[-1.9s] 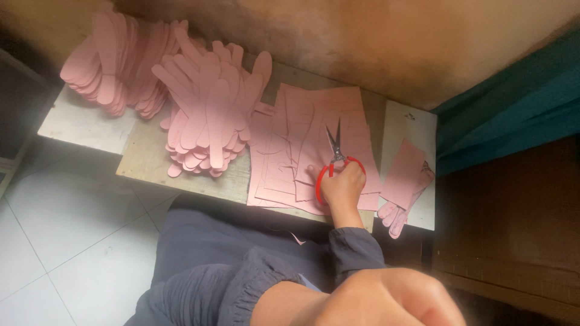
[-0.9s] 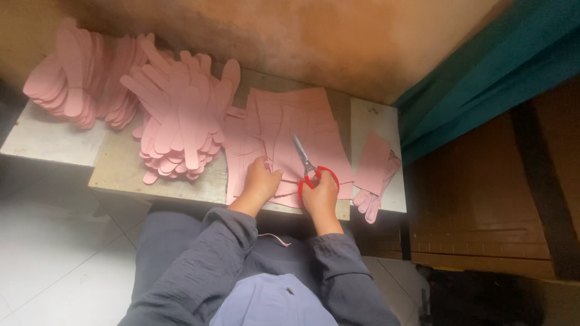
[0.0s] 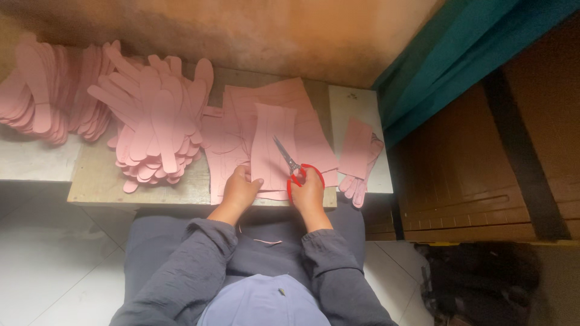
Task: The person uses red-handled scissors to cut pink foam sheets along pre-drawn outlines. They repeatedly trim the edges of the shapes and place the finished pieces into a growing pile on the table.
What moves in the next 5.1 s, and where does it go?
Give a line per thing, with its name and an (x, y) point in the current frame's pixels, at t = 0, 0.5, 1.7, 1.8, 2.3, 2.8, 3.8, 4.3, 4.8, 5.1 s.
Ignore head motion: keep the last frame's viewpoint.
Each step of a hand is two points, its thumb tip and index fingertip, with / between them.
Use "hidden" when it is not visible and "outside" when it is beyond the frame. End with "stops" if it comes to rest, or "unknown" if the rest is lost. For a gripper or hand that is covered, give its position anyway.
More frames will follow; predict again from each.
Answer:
red-handled scissors: (295, 168) (320, 165) (333, 146) (332, 145) (324, 146) (285, 170) (289, 167) (291, 169) (294, 169) (299, 170)
pink foam sheet with drawn outlines: (273, 148) (286, 130) (286, 101) (287, 103) (250, 90) (201, 72) (194, 94) (198, 91) (207, 84) (229, 83)
left hand: (266, 177)/(253, 166) (265, 169)/(262, 156) (261, 157)/(274, 158) (262, 158)/(275, 160) (263, 160)/(269, 148) (259, 141)/(269, 127) (268, 152)/(291, 150) (261, 152)/(281, 146) (262, 149)/(278, 146) (266, 152)/(282, 154)
right hand: (289, 177)/(300, 164) (302, 167)/(311, 163) (302, 152)/(315, 151) (299, 151)/(312, 151) (293, 157)/(305, 156) (270, 178)/(267, 180) (280, 170)/(269, 178) (281, 175)/(282, 192) (283, 177)/(291, 198) (291, 176)/(292, 194)

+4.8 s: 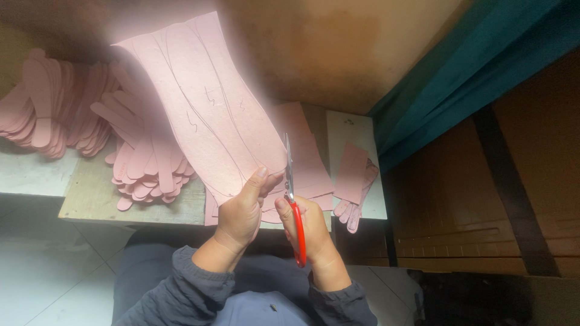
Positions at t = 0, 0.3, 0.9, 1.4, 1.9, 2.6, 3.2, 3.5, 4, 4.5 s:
red-handled scissors: (290, 192) (296, 194) (291, 194) (295, 194) (327, 177) (303, 202) (293, 211) (296, 213) (297, 214) (297, 209)
pink foam sheet with drawn outlines: (209, 106) (231, 106) (228, 109) (240, 109) (281, 128) (247, 155) stops
left hand: (259, 172)/(276, 168) (263, 175)/(279, 176) (259, 175)/(272, 172) (262, 178)/(276, 176) (272, 196)/(279, 194) (228, 159)/(234, 148) stops
right hand: (279, 200)/(286, 221) (287, 199)/(288, 218) (282, 198)/(287, 221) (286, 196)/(285, 216) (297, 185)/(297, 183) (287, 217)/(288, 220) (282, 224)/(286, 233) (287, 232)/(287, 234) (292, 229)/(290, 234) (286, 229)/(292, 228)

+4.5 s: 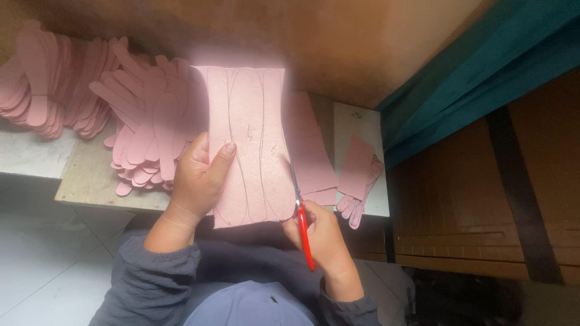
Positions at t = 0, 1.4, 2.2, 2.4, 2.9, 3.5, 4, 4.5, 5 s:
red-handled scissors: (299, 203) (304, 211) (305, 213) (304, 211) (304, 211) (306, 212) (305, 212) (302, 211) (299, 214)
pink foam sheet with drawn outlines: (248, 145) (254, 149) (256, 148) (254, 148) (261, 160) (265, 165) (264, 163) (258, 165) (252, 160)
left hand: (233, 147)/(236, 138) (236, 152)/(240, 144) (241, 152)/(240, 151) (240, 152)/(240, 148) (246, 160)/(249, 150) (249, 165)/(255, 155) (250, 164)/(254, 153) (242, 163)/(252, 154) (237, 159)/(244, 146)
right hand: (287, 222)/(293, 221) (294, 228)/(298, 228) (296, 224)/(297, 231) (297, 224)/(297, 232) (299, 230)/(288, 226) (299, 219)/(290, 227) (300, 221)/(292, 228) (294, 232)/(282, 222) (291, 236)/(294, 239)

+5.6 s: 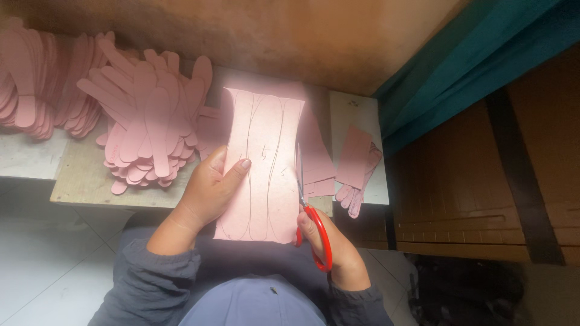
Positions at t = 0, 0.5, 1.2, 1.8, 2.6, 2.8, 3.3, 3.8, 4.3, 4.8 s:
pink foam sheet with drawn outlines: (262, 163) (261, 162) (259, 173) (262, 170) (258, 166) (259, 167) (259, 167) (254, 167) (253, 174) (260, 176)
right hand: (303, 216)/(289, 227) (300, 205)/(298, 224) (300, 224)/(284, 218) (287, 226)/(282, 209) (284, 228)/(282, 208) (285, 224)/(280, 206) (284, 216)/(282, 216) (287, 213)/(280, 215) (283, 215)/(276, 217) (290, 221)/(279, 212)

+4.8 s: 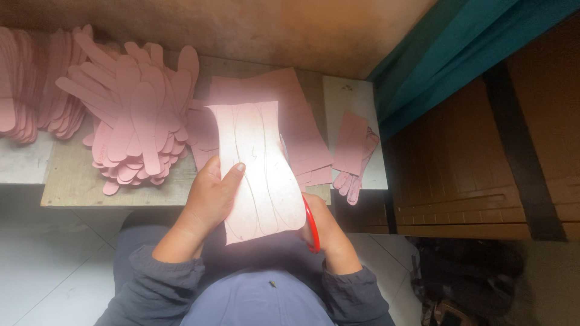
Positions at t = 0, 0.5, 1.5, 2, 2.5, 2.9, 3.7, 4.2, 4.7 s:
red-handled scissors: (302, 194) (302, 194) (321, 165) (318, 169) (289, 185) (290, 190) (289, 191) (286, 191) (292, 188)
pink foam sheet with drawn outlines: (256, 168) (257, 169) (257, 161) (237, 199) (256, 208) (257, 210) (258, 212) (254, 210) (262, 217)
left hand: (242, 166)/(246, 155) (243, 168)/(248, 158) (242, 167)/(248, 153) (215, 154)/(227, 137) (233, 165)/(241, 151) (234, 164)/(238, 160) (232, 167)/(237, 161) (230, 167)/(234, 163) (241, 174)/(240, 175)
right hand: (289, 211)/(277, 203) (282, 206)/(274, 198) (301, 183)/(285, 171) (297, 198)/(287, 189) (267, 217)/(263, 189) (269, 222)/(263, 196) (282, 211)/(271, 204) (283, 207)/(269, 204) (275, 205)/(266, 202)

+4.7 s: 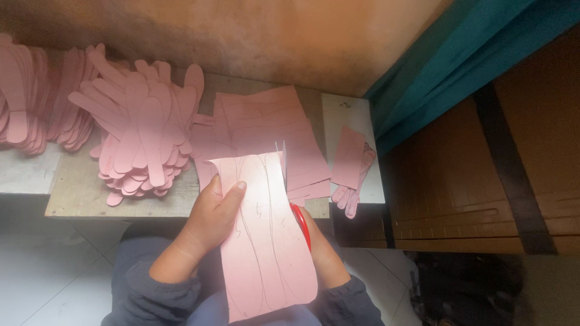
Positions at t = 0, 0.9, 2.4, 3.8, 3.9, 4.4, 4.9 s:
red-handled scissors: (291, 201) (293, 197) (315, 172) (284, 196) (281, 196) (284, 196) (285, 193)
pink foam sheet with drawn outlines: (261, 229) (264, 235) (230, 224) (224, 68) (247, 77) (239, 82) (231, 88)
left hand: (242, 186)/(241, 187) (246, 191)/(251, 184) (246, 196)/(230, 185) (248, 143)/(249, 142) (255, 150)/(255, 146) (260, 152)/(255, 152) (264, 153)/(258, 156)
right hand: (274, 217)/(266, 215) (275, 218)/(270, 206) (301, 192)/(299, 197) (265, 216)/(265, 202) (262, 220)/(264, 206) (266, 220)/(269, 207) (268, 215)/(264, 199)

